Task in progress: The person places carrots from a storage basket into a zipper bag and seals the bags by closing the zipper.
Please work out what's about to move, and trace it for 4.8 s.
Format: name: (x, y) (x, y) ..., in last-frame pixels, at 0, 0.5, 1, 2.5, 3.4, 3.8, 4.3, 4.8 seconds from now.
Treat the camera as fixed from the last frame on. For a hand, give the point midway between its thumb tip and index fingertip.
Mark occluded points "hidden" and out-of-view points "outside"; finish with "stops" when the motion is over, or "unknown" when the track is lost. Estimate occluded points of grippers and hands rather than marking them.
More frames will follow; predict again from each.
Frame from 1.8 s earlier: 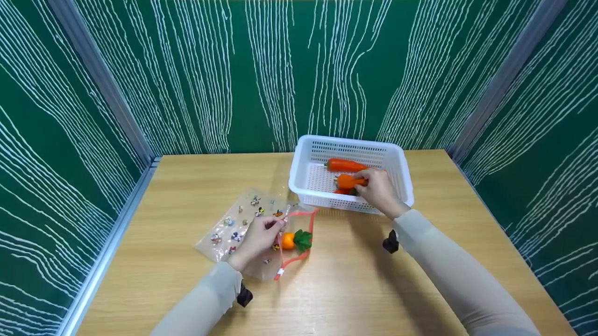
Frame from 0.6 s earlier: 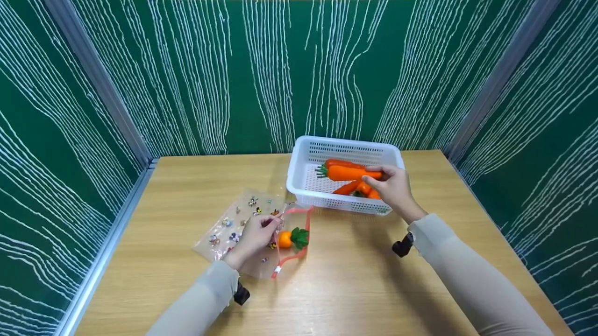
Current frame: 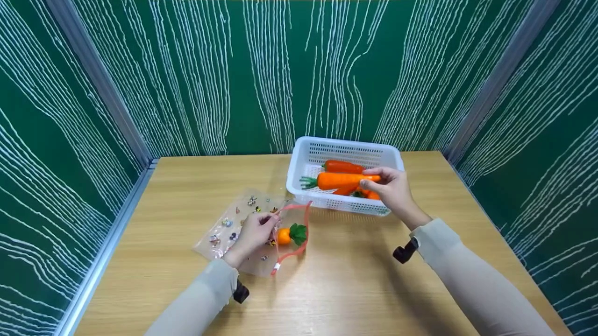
orange carrot with green stalks: (344, 181) (337, 198) (330, 212) (305, 244) (292, 244) (282, 245) stops
right hand: (374, 175) (368, 187) (360, 199) (336, 243) (322, 243) (313, 245) (309, 246) (314, 238)

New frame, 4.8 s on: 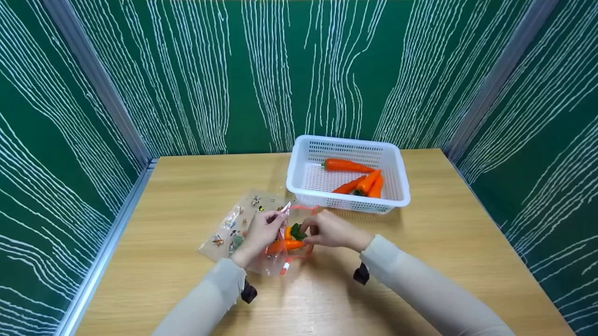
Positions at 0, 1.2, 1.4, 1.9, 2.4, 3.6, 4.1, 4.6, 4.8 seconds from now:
right hand: (314, 237) (343, 196) (345, 191) (350, 182) (352, 182) (353, 193) stops

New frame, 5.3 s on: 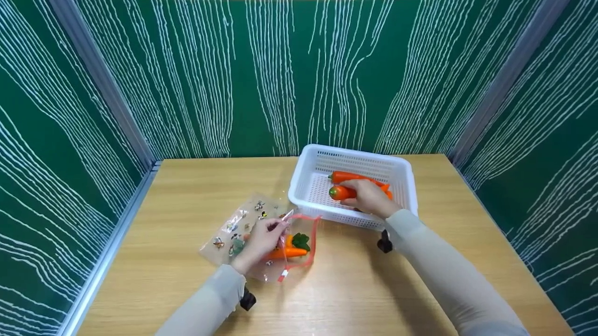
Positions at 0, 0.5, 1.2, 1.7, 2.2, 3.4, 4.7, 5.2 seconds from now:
dark orange carrot with short stem: (350, 193) (350, 187) (344, 194) (337, 211) (330, 228) (304, 246) (294, 250) (294, 249)
right hand: (352, 192) (351, 188) (346, 194) (339, 215) (332, 233) (324, 245) (318, 247) (330, 239)

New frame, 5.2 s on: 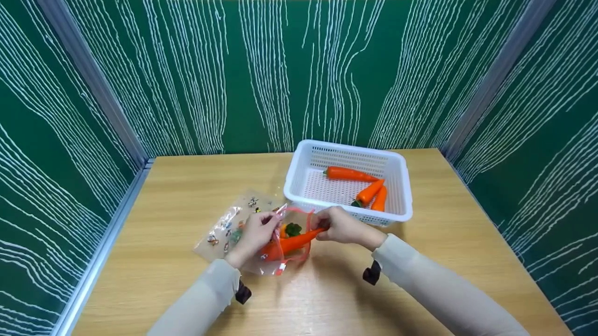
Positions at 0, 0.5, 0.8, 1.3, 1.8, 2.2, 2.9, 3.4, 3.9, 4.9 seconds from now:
dark orange carrot with short stem: (291, 245) (284, 245) (278, 246) (271, 248) (273, 253) stops
right hand: (327, 234) (317, 238) (310, 241) (303, 244) (308, 240) (320, 230) (341, 219) (354, 215) (365, 206) (381, 200)

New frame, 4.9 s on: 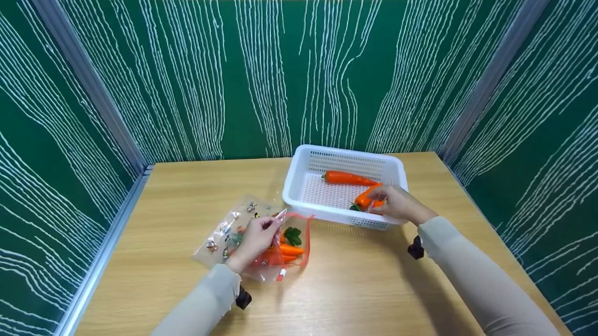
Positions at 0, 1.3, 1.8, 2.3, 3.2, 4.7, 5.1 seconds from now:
orange carrot with broad green leaves: (378, 203) hidden (375, 208) (375, 201) (375, 189) (353, 207) (345, 213)

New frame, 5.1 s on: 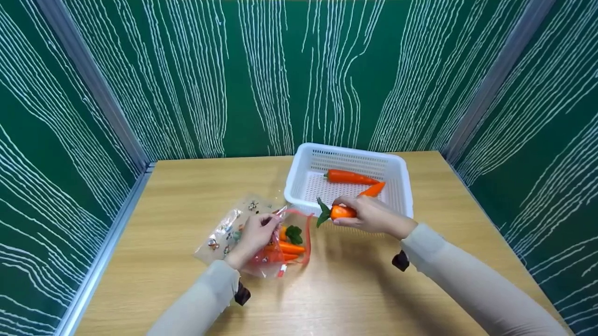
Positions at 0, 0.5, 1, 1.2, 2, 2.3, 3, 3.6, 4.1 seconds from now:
orange carrot with broad green leaves: (347, 213) (336, 225) (329, 237) (325, 240) (310, 244) (303, 245) (299, 239) stops
right hand: (345, 214) (341, 226) (339, 237) (335, 240) (324, 243) (317, 244) (321, 240) (328, 236) (326, 236)

